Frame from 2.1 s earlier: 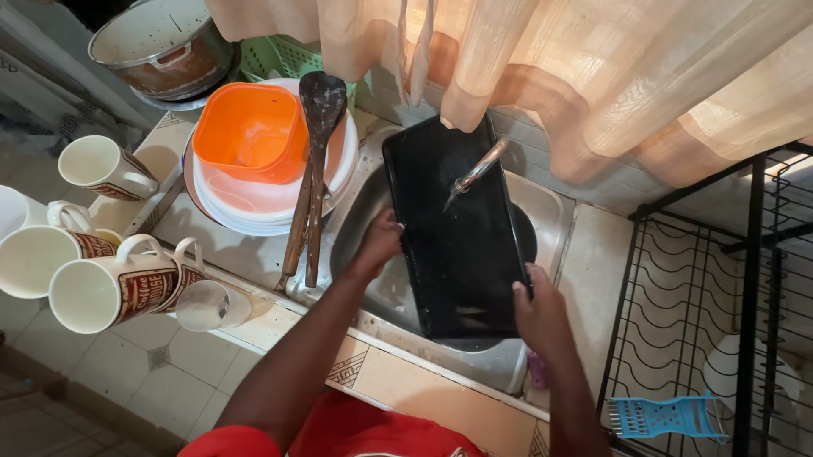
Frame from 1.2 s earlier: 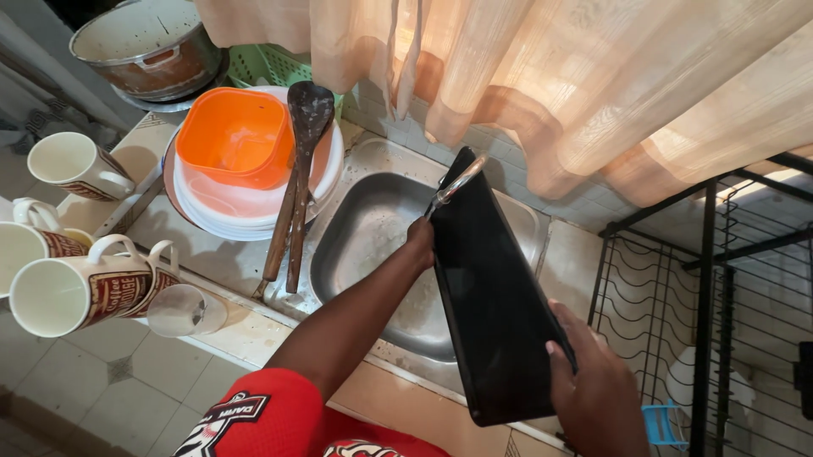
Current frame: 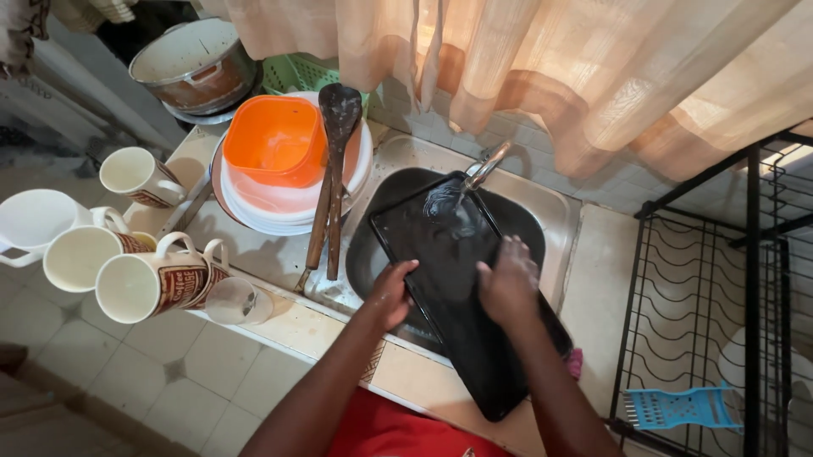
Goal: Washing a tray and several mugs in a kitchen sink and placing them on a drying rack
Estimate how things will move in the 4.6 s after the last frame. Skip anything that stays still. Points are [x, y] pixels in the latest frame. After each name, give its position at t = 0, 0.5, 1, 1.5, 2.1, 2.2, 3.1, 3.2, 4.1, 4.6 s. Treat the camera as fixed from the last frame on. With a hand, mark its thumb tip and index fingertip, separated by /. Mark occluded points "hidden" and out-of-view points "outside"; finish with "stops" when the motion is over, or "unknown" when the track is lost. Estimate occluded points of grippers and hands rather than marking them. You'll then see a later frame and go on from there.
black rectangular tray: [465, 287] [482, 276] [468, 269] [472, 267] [473, 268] [473, 267] [444, 238] [444, 239] [443, 232] [455, 244]
left hand: [417, 260]/[416, 265] [415, 233]/[426, 245] [406, 224]/[419, 238] [404, 230]/[415, 242] [405, 229]/[416, 242] [404, 227]/[416, 241] [386, 221]/[407, 226] [388, 222]/[408, 228] [382, 220]/[398, 226] [408, 217]/[414, 227]
right hand: [480, 264]/[506, 238] [411, 235]/[411, 203] [410, 220]/[410, 196] [427, 187]/[424, 178] [400, 224]/[409, 190] [403, 228]/[407, 193] [418, 257]/[439, 218] [424, 257]/[444, 220] [522, 242]/[535, 234] [537, 277]/[539, 281]

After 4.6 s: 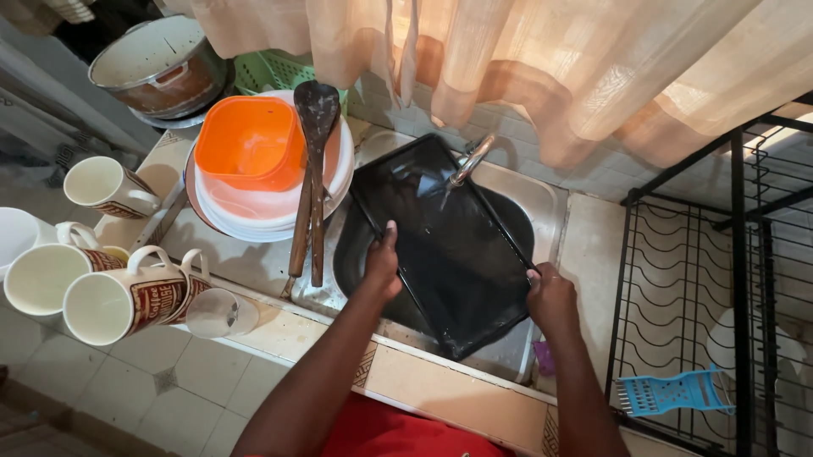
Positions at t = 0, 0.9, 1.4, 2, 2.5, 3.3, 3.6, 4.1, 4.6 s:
black rectangular tray: [445, 244] [469, 228] [463, 244] [440, 269] [466, 272] [444, 242] [445, 242] [446, 247] [460, 259]
left hand: [395, 219]/[402, 228] [434, 268]/[442, 282] [404, 224]/[405, 224] [388, 245]/[384, 238] [396, 258]/[405, 259] [402, 236]/[401, 240] [399, 231]/[387, 223] [397, 233]/[395, 240] [399, 238]/[402, 238]
right hand: [529, 272]/[530, 277] [523, 266]/[526, 273] [535, 276]/[540, 258] [514, 297]/[510, 283] [548, 304]/[541, 284] [510, 261]/[509, 252] [502, 258]/[507, 266] [498, 243]/[504, 255] [507, 234]/[509, 239]

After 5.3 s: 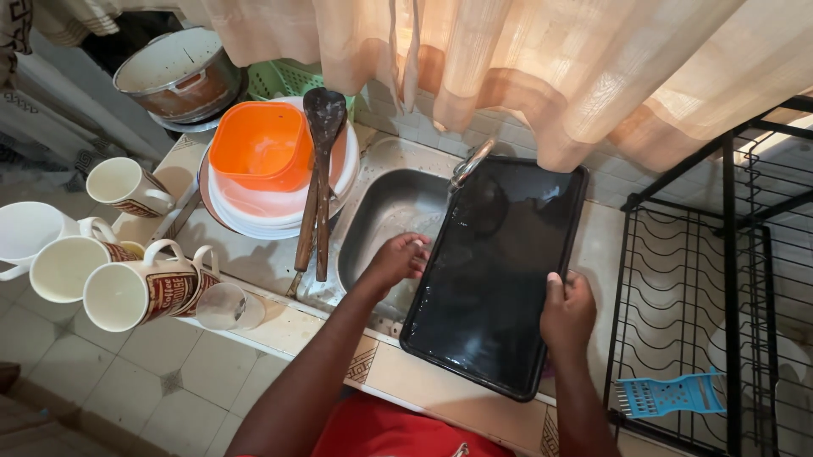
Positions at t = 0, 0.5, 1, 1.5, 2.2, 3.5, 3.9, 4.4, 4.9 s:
black rectangular tray: [498, 273] [573, 252] [541, 251] [529, 276] [530, 284] [661, 308] [684, 317] [666, 311] [666, 311]
left hand: [417, 245]/[428, 242] [424, 264]/[432, 260] [437, 268]/[444, 262] [444, 279]/[453, 282] [478, 269]/[484, 259] [590, 304]/[605, 295] [607, 312]/[621, 307] [576, 312]/[587, 305] [423, 319]/[435, 314]
right hand: [550, 277]/[554, 277] [577, 309]/[598, 305] [505, 301]/[535, 298] [546, 312]/[560, 329] [583, 396]/[572, 402] [560, 438]/[551, 435] [558, 435]/[549, 431] [542, 424]/[536, 425] [468, 339]/[464, 338]

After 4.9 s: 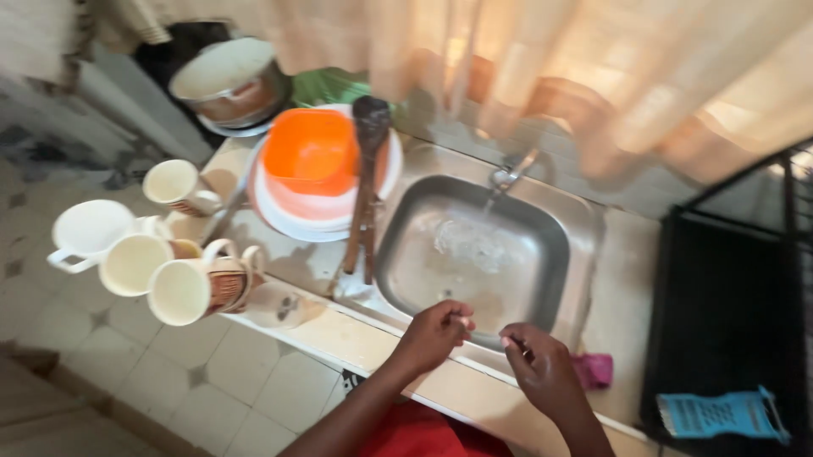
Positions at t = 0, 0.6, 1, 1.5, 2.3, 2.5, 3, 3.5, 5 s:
cream mug with brown print: [197, 289] [197, 289] [197, 289] [205, 292] [178, 293] [280, 255] [494, 234] [487, 223] [465, 236]
left hand: [460, 320]/[471, 315] [340, 358]/[364, 340] [233, 369]/[261, 355] [194, 365]/[219, 355] [173, 340]/[145, 305] [169, 406]/[175, 336] [461, 293]/[468, 293] [452, 253]/[454, 252] [424, 239]/[425, 240]
right hand: [506, 341]/[500, 340] [397, 242]/[396, 239] [233, 305]/[234, 295] [207, 251]/[199, 255] [187, 260]/[222, 268] [309, 224]/[320, 256] [508, 251]/[498, 266] [504, 239]/[491, 251] [482, 251]/[472, 267]

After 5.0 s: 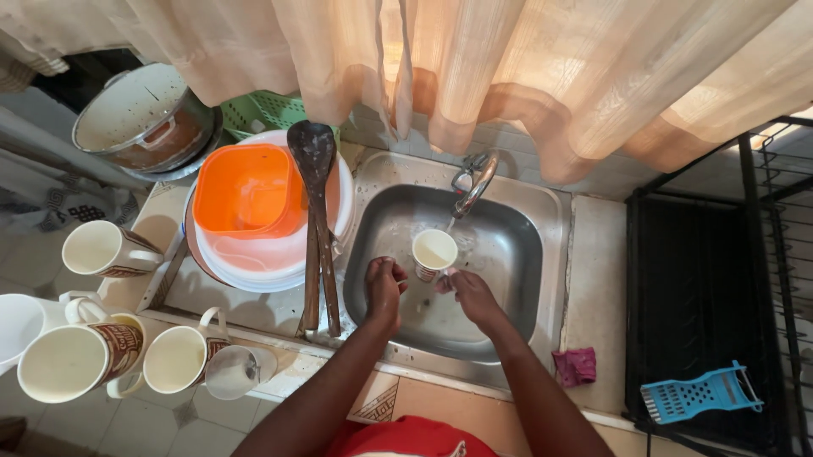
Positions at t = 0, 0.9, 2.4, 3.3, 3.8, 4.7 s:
cream mug with brown print: [433, 254] [442, 252] [442, 247] [447, 241] [449, 245] [445, 248]
left hand: [390, 263]/[393, 263] [430, 245]/[426, 231] [425, 224]/[451, 222] [438, 223]/[448, 229] [442, 223]/[449, 229] [448, 230]/[468, 237]
right hand: [451, 271]/[444, 289] [455, 269]/[452, 286] [445, 227]/[439, 223] [438, 244]/[439, 228] [451, 234]/[446, 231] [429, 220]/[449, 230]

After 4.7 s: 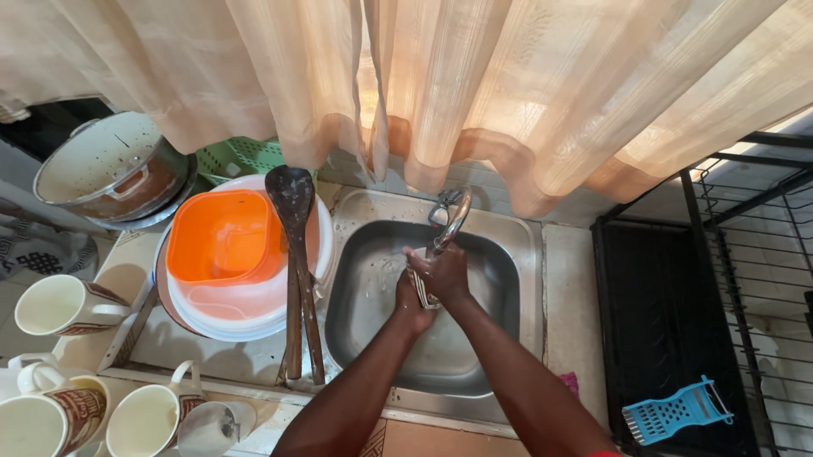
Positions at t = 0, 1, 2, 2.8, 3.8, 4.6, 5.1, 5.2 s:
cream mug with brown print: [424, 279] [425, 268] [427, 267] [425, 266] [544, 260] [640, 244] [638, 254] [638, 254]
left hand: [427, 261]/[446, 267] [406, 248]/[421, 239] [385, 248]/[410, 254] [410, 247]/[433, 246] [434, 266]/[442, 280] [436, 292]/[438, 297] [425, 305]/[431, 309] [422, 310]/[427, 311]
right hand: [408, 253]/[427, 261] [431, 228]/[433, 233] [432, 288]/[437, 283] [437, 252]/[434, 239] [535, 244]/[552, 254] [620, 240]/[661, 223] [617, 273]/[634, 265] [543, 281]/[558, 279]

